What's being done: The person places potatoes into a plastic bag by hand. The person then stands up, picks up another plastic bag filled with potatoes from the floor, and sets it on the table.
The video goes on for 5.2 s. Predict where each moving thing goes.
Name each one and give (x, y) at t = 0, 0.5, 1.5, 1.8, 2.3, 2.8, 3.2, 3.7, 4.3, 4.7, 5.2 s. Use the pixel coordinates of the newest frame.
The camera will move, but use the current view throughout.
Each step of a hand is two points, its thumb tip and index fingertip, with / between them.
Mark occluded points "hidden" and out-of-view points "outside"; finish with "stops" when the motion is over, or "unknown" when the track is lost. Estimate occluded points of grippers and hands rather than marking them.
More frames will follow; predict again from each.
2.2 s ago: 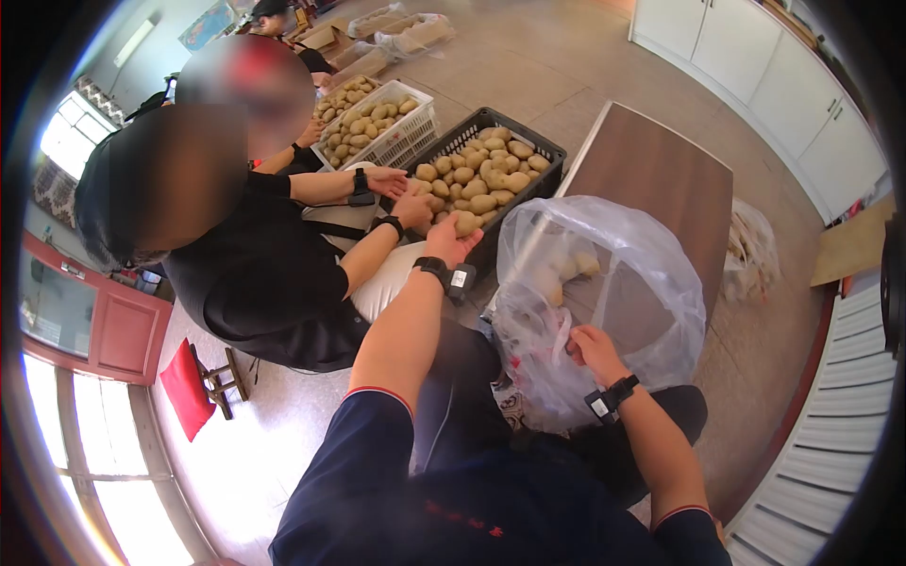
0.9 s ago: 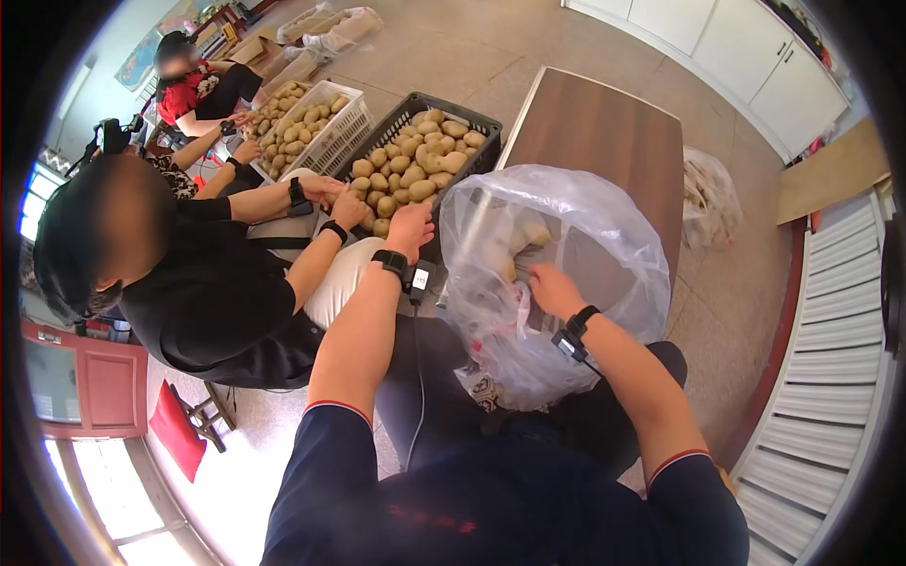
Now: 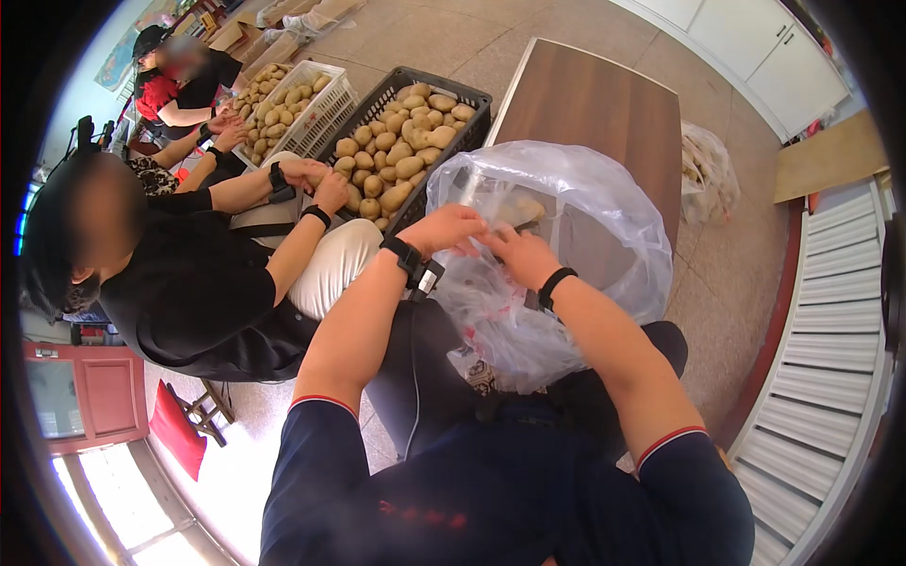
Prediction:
large oblong potato: (517, 248) (538, 257) (530, 248) (514, 249) (468, 190) (395, 184) (382, 175) hidden hidden hidden hidden
small oval potato: (507, 216) (507, 216) (507, 216) (507, 216) (507, 216) (507, 216) (507, 216) (507, 216) (504, 241) (502, 254) (540, 276)
left hand: (484, 218)/(485, 226) (485, 225)/(483, 232) (516, 228)/(510, 225) (515, 226)/(514, 234) (446, 171)/(458, 173) (371, 176)/(383, 177) (365, 179)/(374, 181) (412, 171)/(418, 174) (490, 221)/(489, 227) (488, 230)/(484, 235) (505, 225)/(501, 227)
right hand: (509, 258)/(496, 241) (547, 277)/(539, 251) (549, 241)/(534, 242) (533, 231)/(516, 249) (533, 252)/(521, 265) (530, 266)/(526, 271) (534, 264)/(530, 267) (514, 249)/(516, 223) (501, 250)/(501, 222) (529, 259)/(526, 227) (553, 268)/(558, 240)

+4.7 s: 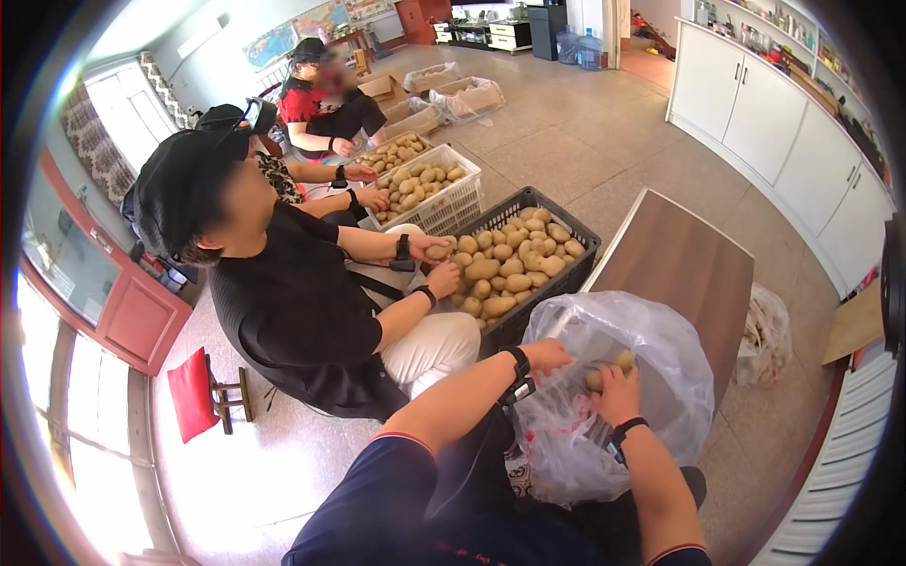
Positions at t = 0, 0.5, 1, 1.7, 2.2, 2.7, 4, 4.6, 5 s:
small oval potato: (596, 379) (616, 394) (595, 383) (575, 324) (504, 294) (494, 298) hidden hidden hidden
small oval potato: (624, 361) (624, 361) hidden hidden hidden (603, 403) (563, 361) (501, 283) hidden
left hand: (573, 358)/(567, 361) (589, 358)/(584, 359) (605, 363)/(601, 364) (576, 307)/(581, 313) (511, 296)/(509, 284) (498, 296)/(494, 284) (575, 341)/(576, 347) (510, 293)/(512, 291) (555, 347)/(540, 351)
right hand: (597, 391)/(603, 364) (614, 403)/(625, 381) (613, 363)/(594, 375) (614, 375)/(620, 356) (602, 395)/(609, 374) (601, 409)/(609, 389) (581, 352)/(578, 348) (614, 422)/(622, 405) (674, 431)/(694, 413)

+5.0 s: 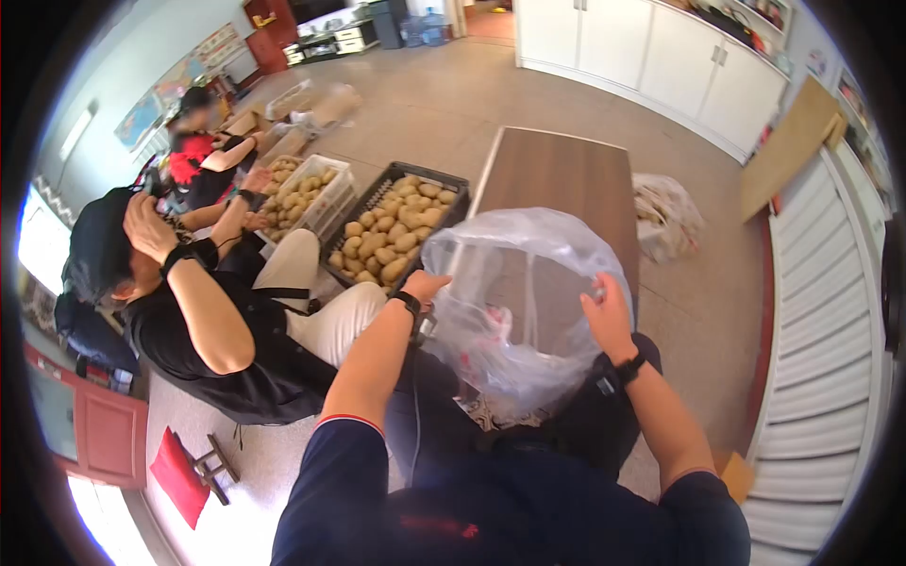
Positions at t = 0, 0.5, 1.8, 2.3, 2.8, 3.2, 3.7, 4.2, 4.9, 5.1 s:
translucent plastic bag with red print: (524, 304) (533, 311) (525, 278) (499, 222) (552, 228) (510, 244) (382, 324) (236, 519) (194, 533) (171, 515)
left hand: (449, 275)/(440, 285) (487, 275)/(487, 278) (534, 286)/(536, 288) (494, 161)/(501, 175) (295, 437)/(290, 442) outside outside outside outside outside
right hand: (584, 297)/(597, 275) (606, 310)/(628, 300) (548, 294)/(552, 295) (553, 207)/(553, 204) (602, 183)/(605, 188) (534, 191)/(541, 202) (340, 310)/(348, 322) (183, 511)/(189, 519) (146, 505)/(153, 513) (129, 481)/(135, 488)

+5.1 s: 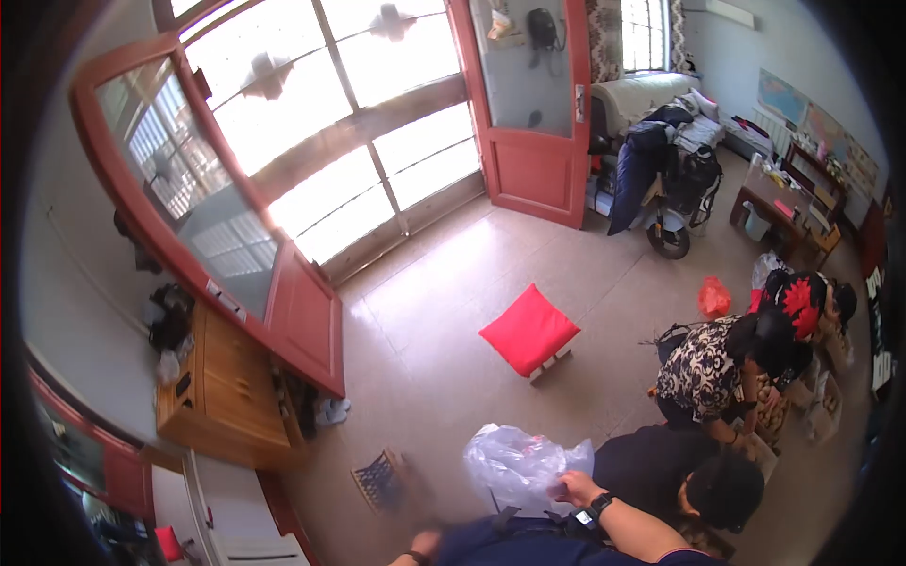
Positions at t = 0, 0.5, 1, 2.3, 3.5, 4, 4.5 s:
translucent plastic bag with red print: (524, 467) (565, 443) (570, 389) (659, 317) (713, 344) (703, 336) (703, 336)
left hand: (441, 535)/(442, 533) (436, 477)/(435, 478) (465, 351)/(465, 353) (591, 242)/(590, 246) (642, 210)/(642, 213) (678, 203)/(676, 207) (744, 195)/(742, 198)
right hand: (556, 478)/(550, 477) (587, 430)/(579, 433) (598, 373)/(595, 371) (703, 270)/(702, 270) (740, 298)/(739, 302) (721, 261)/(718, 267) (659, 292)/(658, 296)

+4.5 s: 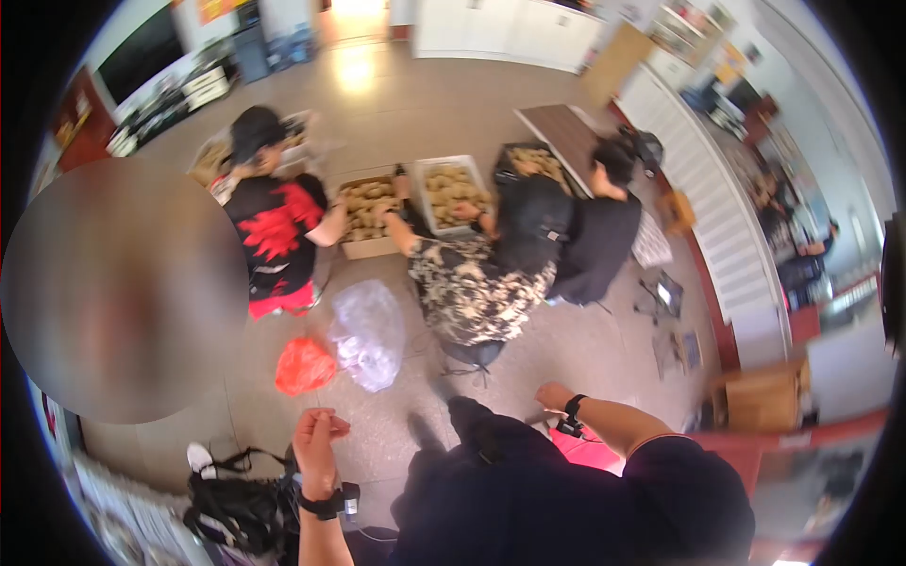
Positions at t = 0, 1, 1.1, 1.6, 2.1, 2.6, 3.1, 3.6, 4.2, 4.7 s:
left hand: (325, 412)/(334, 412) (814, 309)/(817, 311) (795, 285)/(794, 286) (641, 280)/(636, 284) (655, 267)/(651, 271) (664, 237)/(661, 240) (675, 217)/(672, 221) (664, 221)/(661, 223) (709, 210)/(705, 214) (692, 204)/(690, 206)
right hand: (541, 401)/(543, 397) (631, 432)/(629, 436) (638, 421)/(634, 424) (664, 394)/(658, 398) (711, 352)/(706, 356) (710, 329)/(708, 332) (723, 291)/(719, 295) (727, 277)/(724, 280) (743, 281)/(740, 283) (736, 258)/(735, 261)

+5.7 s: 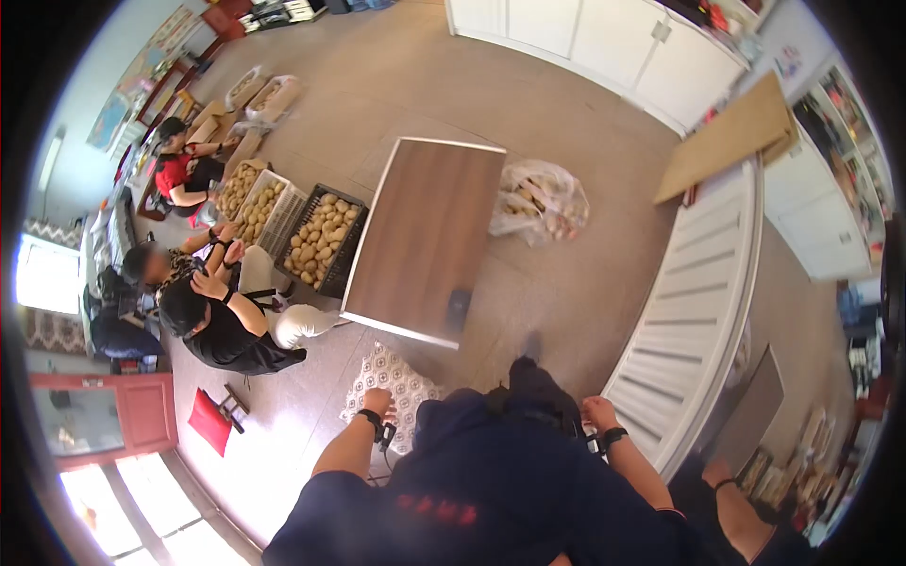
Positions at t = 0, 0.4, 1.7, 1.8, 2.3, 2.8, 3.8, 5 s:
plastic bag full of potatoes: (538, 202) (538, 202) (538, 202) (538, 202) (538, 202) (534, 195) (526, 183) (547, 162)
left hand: (391, 387)/(395, 390) (438, 380)/(437, 376) (519, 251)/(524, 255) (519, 238)/(528, 244) (538, 253)/(543, 264) (520, 246)/(523, 252) (526, 246)/(531, 253) (568, 180)/(567, 191)
right hand: (585, 398)/(580, 401) (604, 300)/(607, 306) (579, 171)/(584, 175) (580, 176)/(585, 181) (560, 196)/(563, 198) (527, 209)/(531, 203) (520, 186)/(522, 189) (567, 179)/(564, 181)

